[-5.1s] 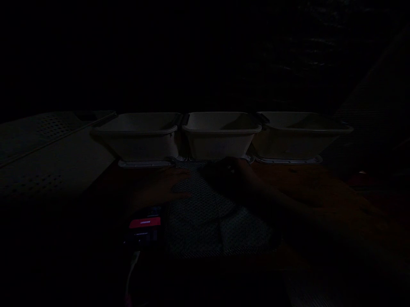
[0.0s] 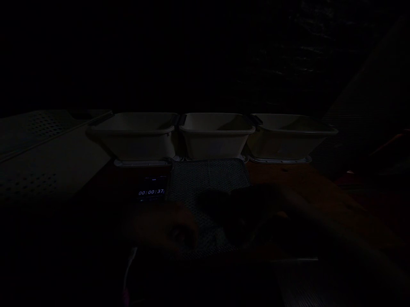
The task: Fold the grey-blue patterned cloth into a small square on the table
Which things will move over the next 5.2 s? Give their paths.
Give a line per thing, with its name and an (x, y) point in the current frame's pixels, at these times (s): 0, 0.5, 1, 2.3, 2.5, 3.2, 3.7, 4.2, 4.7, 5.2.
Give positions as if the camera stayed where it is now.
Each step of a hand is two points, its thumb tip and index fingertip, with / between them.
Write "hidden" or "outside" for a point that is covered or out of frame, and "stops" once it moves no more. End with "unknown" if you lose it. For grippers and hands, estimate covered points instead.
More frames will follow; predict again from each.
grey-blue patterned cloth: (210, 209) (211, 209) (214, 209) (203, 201) (205, 201) (207, 201) (209, 199) (212, 202) stops
left hand: (184, 260)/(193, 254) (192, 246)/(202, 224) (189, 249)/(203, 219) (186, 226)/(201, 188) (182, 245)/(203, 197) (188, 202)/(195, 177) (176, 171)/(183, 171) (175, 171)/(181, 169) (172, 170)/(180, 169) (172, 169)/(180, 169)
right hand: (227, 210)/(229, 203) (212, 241)/(206, 225) unknown

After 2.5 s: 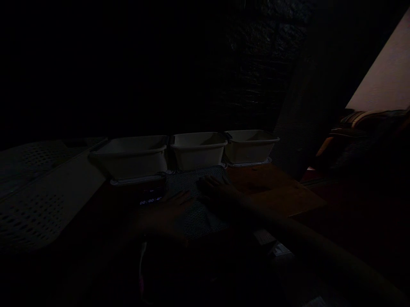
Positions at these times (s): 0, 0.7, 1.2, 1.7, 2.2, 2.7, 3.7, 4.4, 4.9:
grey-blue patterned cloth: (197, 203) (199, 203) (201, 202) (204, 202) (205, 204) (205, 204) (204, 206) stops
left hand: (182, 242)/(196, 200) (184, 205)/(187, 184) (170, 183)/(175, 183) (169, 183)/(174, 181) (166, 182)/(173, 181) stops
right hand: (202, 198)/(200, 181) (201, 197)/(202, 180) (201, 197)/(202, 180) (189, 215)/(182, 215) (186, 235)/(175, 235) (190, 240)/(172, 238) (187, 231)/(178, 233) (190, 207)/(177, 190) (189, 210)/(177, 191)

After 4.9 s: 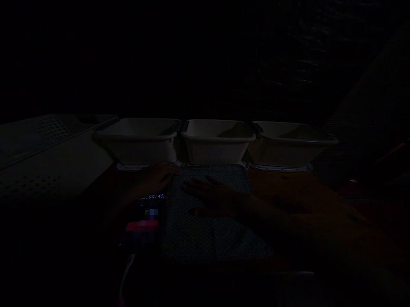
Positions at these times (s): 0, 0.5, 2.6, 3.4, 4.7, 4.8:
left hand: (172, 176)/(181, 174) (172, 177)/(181, 174) (187, 197)/(203, 200) (182, 192)/(192, 198) (188, 213)/(190, 207) (189, 212)/(191, 207)
right hand: (193, 218)/(182, 189) (224, 179)/(216, 174) (217, 197)/(213, 198) (221, 195)/(218, 195) (224, 189)/(222, 189) (224, 192)/(221, 191)

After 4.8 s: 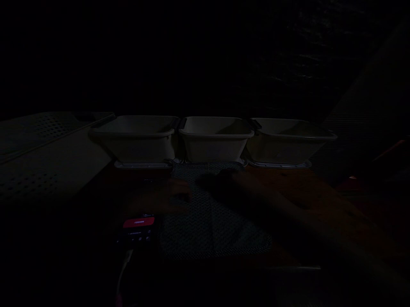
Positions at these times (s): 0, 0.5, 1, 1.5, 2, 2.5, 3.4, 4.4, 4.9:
right hand: (222, 189)/(220, 189) (218, 200)/(217, 199) (221, 195)/(221, 196) (213, 204)/(209, 201) (208, 212)/(197, 208) (215, 216)/(202, 221) (210, 207)/(204, 207) (215, 193)/(214, 191) (209, 220)/(197, 192)

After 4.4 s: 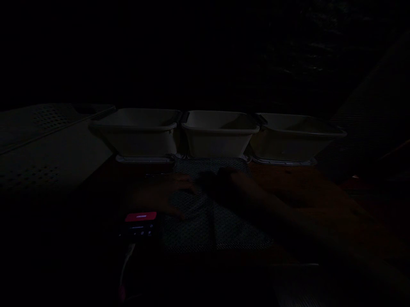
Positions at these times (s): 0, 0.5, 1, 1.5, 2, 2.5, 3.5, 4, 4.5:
left hand: (188, 212)/(196, 195) (187, 214)/(196, 195) (190, 188)/(192, 185) (190, 191)/(194, 180) (188, 207)/(196, 178) (187, 201)/(195, 177) (179, 179)/(191, 175) (176, 173)/(188, 170) (170, 169)/(185, 171)
right hand: (217, 189)/(216, 187) (211, 216)/(199, 188) (216, 195)/(209, 181) (216, 206)/(206, 171) (207, 206)/(203, 173) (200, 236)/(186, 193) (192, 240)/(171, 222) (191, 249)/(167, 231) (194, 255)/(176, 234)

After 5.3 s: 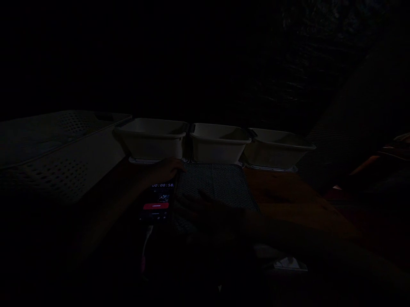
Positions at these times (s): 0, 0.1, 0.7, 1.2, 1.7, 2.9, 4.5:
right hand: (185, 249)/(172, 210) (186, 253)/(171, 216) (192, 195)/(183, 177) (192, 201)/(183, 177) (207, 192)/(196, 173) (217, 196)/(208, 175) (240, 169)/(234, 164)

